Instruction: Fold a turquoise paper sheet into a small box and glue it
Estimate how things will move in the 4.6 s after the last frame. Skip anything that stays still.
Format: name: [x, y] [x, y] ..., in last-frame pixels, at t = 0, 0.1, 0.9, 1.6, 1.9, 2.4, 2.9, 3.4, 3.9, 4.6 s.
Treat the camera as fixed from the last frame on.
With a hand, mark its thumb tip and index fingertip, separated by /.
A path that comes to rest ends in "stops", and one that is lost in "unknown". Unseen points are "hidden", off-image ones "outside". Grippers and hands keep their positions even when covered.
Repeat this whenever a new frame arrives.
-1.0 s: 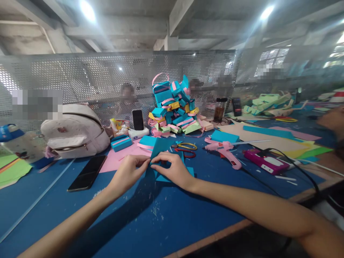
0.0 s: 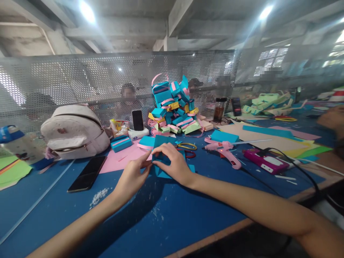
turquoise paper sheet: [162, 159] [163, 165] [169, 174] [141, 148] [145, 163] [134, 172] [139, 178] [140, 175] [140, 178] [140, 178]
left hand: [151, 164]/[155, 150] [150, 165]/[156, 150] [149, 159]/[155, 161] [164, 194]/[184, 183] [144, 160]/[149, 162] [139, 162]/[144, 162] [145, 178]/[158, 171] [142, 180]/[158, 174] [139, 185]/[155, 184] [139, 181]/[152, 175]
right hand: [152, 161]/[151, 155] [152, 161]/[148, 152] [152, 151]/[154, 153] [151, 128]/[153, 131] [152, 146]/[154, 152] [151, 161]/[151, 163] [158, 172]/[163, 174] [159, 172]/[163, 173] [160, 172]/[164, 175] [157, 168]/[162, 171]

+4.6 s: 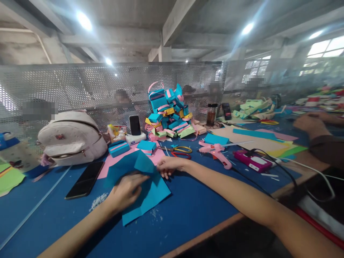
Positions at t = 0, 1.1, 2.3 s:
turquoise paper sheet: [139, 181] [135, 152] [144, 157]
left hand: [139, 184]/[151, 177] [131, 173]/[141, 162] [138, 177]/[147, 168]
right hand: [155, 171]/[161, 174] [153, 153]/[154, 148] [207, 153]/[209, 157]

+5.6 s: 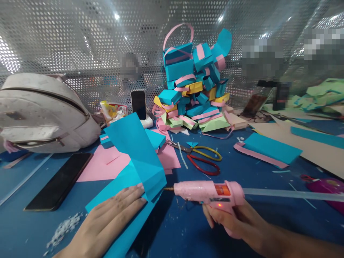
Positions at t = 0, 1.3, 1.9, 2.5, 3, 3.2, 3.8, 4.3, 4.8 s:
turquoise paper sheet: [137, 176] [135, 174] [130, 171] [130, 178] [129, 188] [129, 189] [138, 237] [149, 231] [163, 237]
pink hot glue gun: [215, 196] [215, 205] [212, 176] [274, 167] [279, 177] [282, 179] [343, 221] stops
left hand: [122, 220]/[146, 203] [121, 217]/[142, 196] [122, 218]/[138, 195] [114, 226]/[142, 212] [117, 243]/[142, 224] [118, 246]/[142, 223] outside [97, 232]/[136, 244] [131, 222]/[135, 214]
right hand: [209, 208]/[214, 226] [208, 215]/[208, 219] [209, 184]/[202, 195] [267, 177]/[270, 190] [276, 186]/[289, 204] [277, 189]/[293, 206] outside [159, 257]/[154, 242] [153, 252]/[150, 241]

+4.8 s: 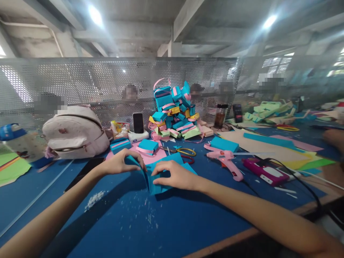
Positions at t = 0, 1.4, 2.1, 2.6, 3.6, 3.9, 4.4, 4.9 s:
turquoise paper sheet: [157, 177] [158, 169] stops
left hand: [143, 170]/[144, 169] [149, 153]/[149, 147] [153, 178]/[150, 170] [153, 179]/[149, 174] [151, 177]/[148, 176] [150, 176]/[147, 172] [152, 178]/[152, 172] [153, 179]/[152, 172]
right hand: [153, 183]/[151, 180] [153, 173]/[154, 170] [157, 165]/[159, 165] [156, 168]/[158, 168] [157, 168]/[159, 167] [157, 169]/[159, 168] [156, 172]/[158, 172] [155, 172]/[157, 171]

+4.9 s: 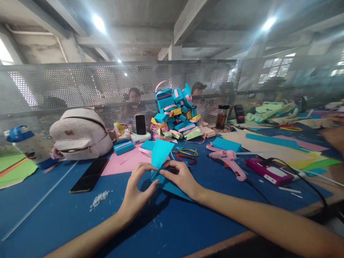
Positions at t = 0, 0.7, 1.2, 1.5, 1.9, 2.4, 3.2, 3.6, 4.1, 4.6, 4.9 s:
left hand: [157, 178]/[156, 171] [159, 179]/[161, 167] [159, 180]/[162, 168] [159, 180]/[162, 168] [159, 180]/[162, 168] [159, 179]/[144, 157] [161, 182]/[146, 157] [158, 179]/[150, 159] [159, 181]/[156, 172] stops

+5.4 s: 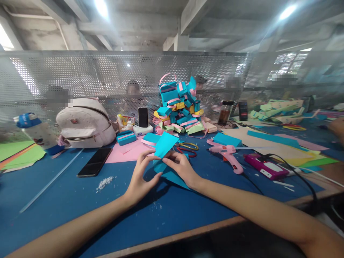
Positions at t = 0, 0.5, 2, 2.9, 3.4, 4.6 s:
left hand: [161, 171]/[160, 159] [160, 171]/[161, 159] [159, 170]/[157, 159] [145, 152]/[142, 155] [143, 149]/[140, 155] [138, 155]/[141, 146]

